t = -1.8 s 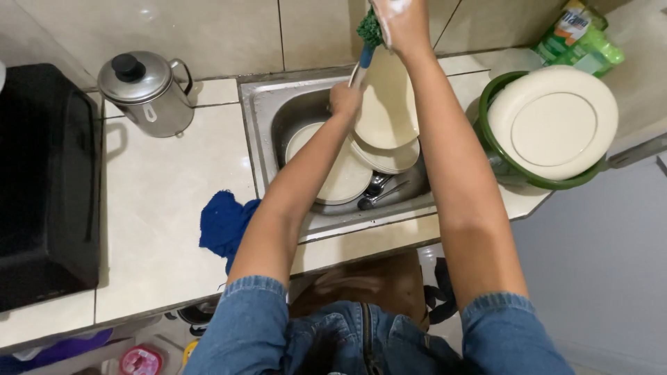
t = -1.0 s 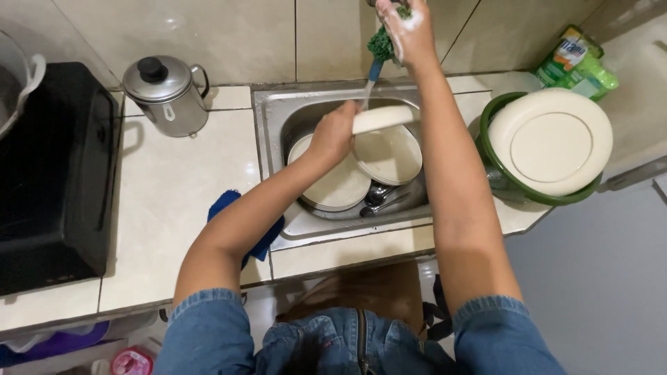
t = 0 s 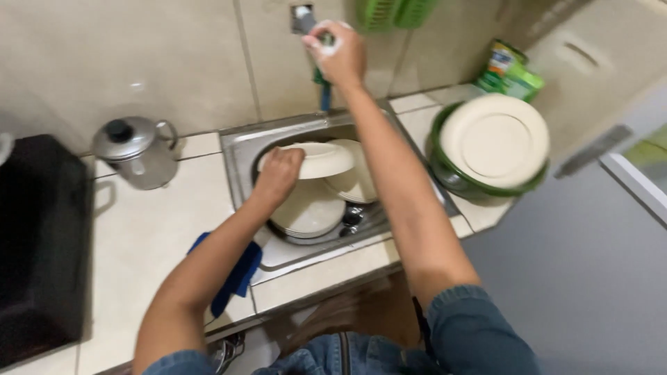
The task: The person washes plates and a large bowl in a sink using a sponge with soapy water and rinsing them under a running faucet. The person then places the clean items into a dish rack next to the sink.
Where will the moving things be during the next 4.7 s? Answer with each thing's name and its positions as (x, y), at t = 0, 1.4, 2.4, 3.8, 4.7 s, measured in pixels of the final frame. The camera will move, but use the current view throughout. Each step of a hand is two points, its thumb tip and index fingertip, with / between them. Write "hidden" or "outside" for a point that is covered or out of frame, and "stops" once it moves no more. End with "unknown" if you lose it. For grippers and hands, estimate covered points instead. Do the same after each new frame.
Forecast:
cream plate: (311, 160) (502, 143) (469, 149) (497, 128) (497, 128)
green soapy sponge: (322, 63) (399, 186) (393, 182) (387, 189) (394, 179)
left hand: (295, 162)/(300, 155) (463, 143)/(480, 146) (456, 155)/(468, 143) (397, 147)/(408, 132) (323, 139)/(323, 142)
right hand: (308, 43)/(318, 37) (389, 178)/(394, 180) (386, 174)/(390, 176) (391, 169)/(390, 173) (394, 162)/(397, 172)

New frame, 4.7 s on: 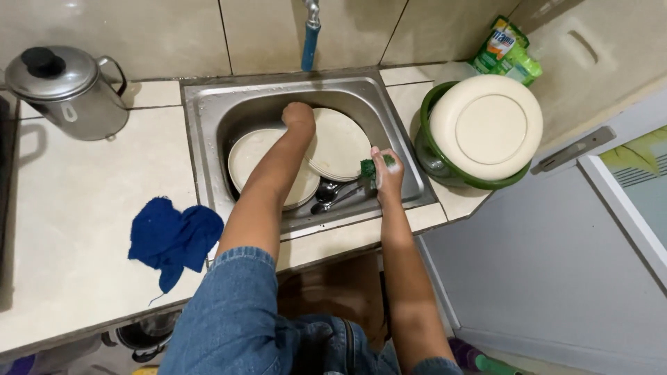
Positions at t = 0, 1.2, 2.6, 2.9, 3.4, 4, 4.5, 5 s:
cream plate: (335, 144) (345, 165) (280, 162) (282, 159) (288, 163) (279, 148) (278, 146) (268, 136)
green soapy sponge: (372, 168) (374, 166) (263, 176) (260, 143) (261, 153) (279, 175) (278, 170) (281, 163)
left hand: (304, 112)/(304, 115) (332, 134)/(329, 132) (234, 154)/(253, 148) (237, 152)/(252, 146) (245, 150)/(256, 137) (236, 153)/(244, 142) (234, 148)/(239, 135) (227, 143)/(234, 130)
right hand: (374, 150)/(375, 160) (379, 145)/(380, 157) (267, 165)/(267, 153) (251, 161)/(252, 148) (257, 167)/(254, 148) (286, 191)/(275, 185) (272, 167)/(279, 169) (292, 179)/(280, 170)

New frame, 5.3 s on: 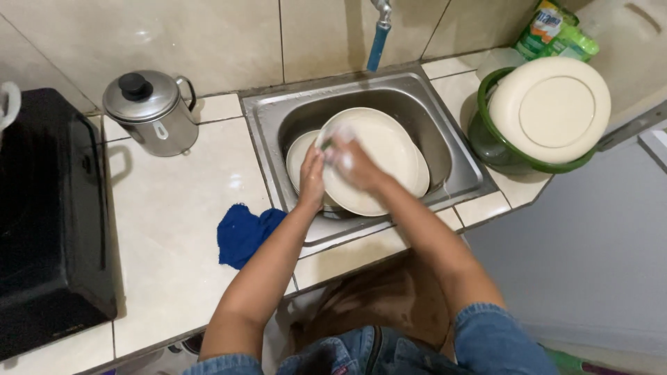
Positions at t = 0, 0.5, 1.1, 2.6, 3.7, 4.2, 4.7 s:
cream plate: (367, 161) (359, 146) (344, 157) (353, 155) (371, 152) (360, 163) (370, 158)
green soapy sponge: (332, 146) (409, 130) (340, 111) (329, 143) (423, 129) (426, 119) (367, 119)
left hand: (317, 152)/(322, 139) (324, 148)/(317, 134) (333, 167)/(330, 155) (339, 176)/(339, 153) (314, 150)/(329, 151) (319, 153)/(317, 137) (325, 148)/(320, 126)
right hand: (326, 154)/(327, 144) (394, 125)/(399, 142) (319, 113)/(328, 113) (319, 135)/(319, 128) (434, 126)/(428, 121) (411, 108)/(421, 106) (358, 140)/(361, 121)

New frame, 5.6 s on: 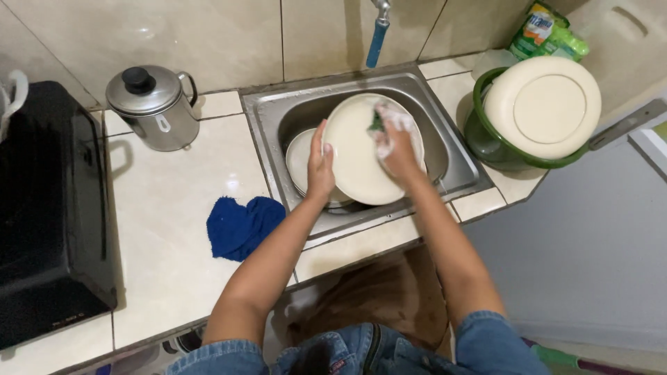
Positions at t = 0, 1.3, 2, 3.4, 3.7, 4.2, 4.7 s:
cream plate: (372, 148) (390, 181) (374, 147) (359, 141) (360, 150) (372, 157) (368, 156)
green soapy sponge: (379, 121) (427, 176) (417, 115) (403, 9) (391, 16) (391, 36) (406, 48)
left hand: (328, 142)/(323, 123) (373, 193)/(372, 181) (354, 154)/(353, 148) (323, 155)/(328, 150) (323, 158)/(331, 158) (329, 163)/(339, 168) (339, 169)/(338, 167)
right hand: (379, 135)/(376, 108) (409, 197)/(421, 178) (412, 113)/(415, 102) outside outside/(384, 1) (388, 13)/(390, 20) (411, 26)/(412, 20)

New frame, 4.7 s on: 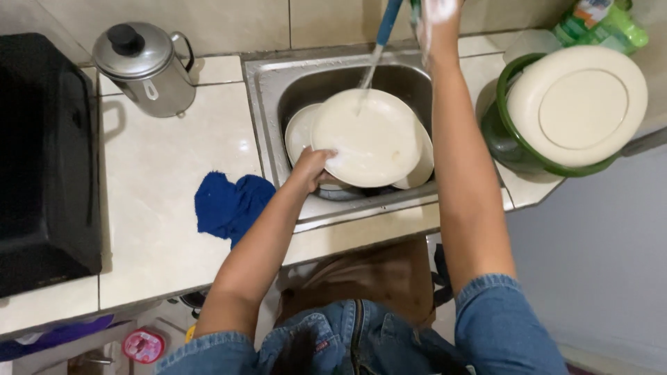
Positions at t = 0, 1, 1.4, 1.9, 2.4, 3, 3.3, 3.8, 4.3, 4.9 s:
cream plate: (367, 138) (386, 76) (385, 98) (378, 124) (374, 82) (341, 101) (336, 119) (400, 82) (360, 133) (383, 102)
green soapy sponge: (419, 15) (456, 127) (461, 129) (461, 128) (459, 127) (458, 126) (458, 127) (467, 127) (466, 128) (458, 125)
left hand: (334, 150)/(335, 147) (362, 69)/(367, 58) (379, 80)/(384, 79) (363, 108)/(372, 112) (346, 75)/(354, 64) (319, 101)/(316, 93) (308, 116)/(310, 112) (362, 87)/(363, 70) (325, 122)/(321, 131) (357, 106)/(350, 102)
right hand: outside (453, 114)/(456, 114) (462, 114)/(463, 116) (461, 114)/(463, 115) (457, 113)/(460, 115) (456, 113)/(459, 116) (457, 113)/(459, 116) (468, 113)/(469, 117) (467, 113)/(468, 117) (458, 112)/(456, 117)

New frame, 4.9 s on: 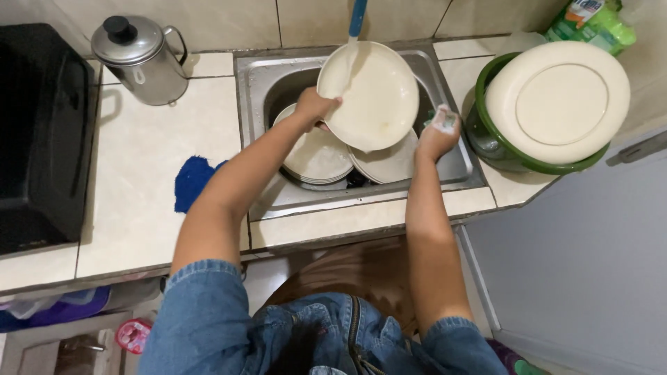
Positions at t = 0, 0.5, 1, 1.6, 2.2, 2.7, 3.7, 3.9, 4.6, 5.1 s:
cream plate: (368, 96) (329, 118) (349, 95) (330, 81) (314, 91) (314, 85) (560, 54) (573, 65) (553, 89) (552, 90)
green soapy sponge: (445, 121) (434, 116) (434, 117) (425, 73) outside (399, 0) (415, 138) (413, 141) (409, 136) (411, 142)
left hand: (342, 99)/(337, 97) (307, 91)/(310, 109) (320, 101)/(318, 88) (293, 81)/(305, 69) (294, 89)/(297, 91) (293, 86)/(297, 83) (517, 63)/(526, 58) (544, 74)/(549, 72) (496, 96)/(529, 106) (505, 119)/(533, 114)
right hand: (444, 107)/(444, 112) (434, 103)/(434, 112) (434, 105)/(435, 112) (410, 60)/(416, 63) outside outside (401, 135)/(407, 135) (400, 137)/(409, 125) (396, 135)/(404, 131) (400, 138)/(409, 127)

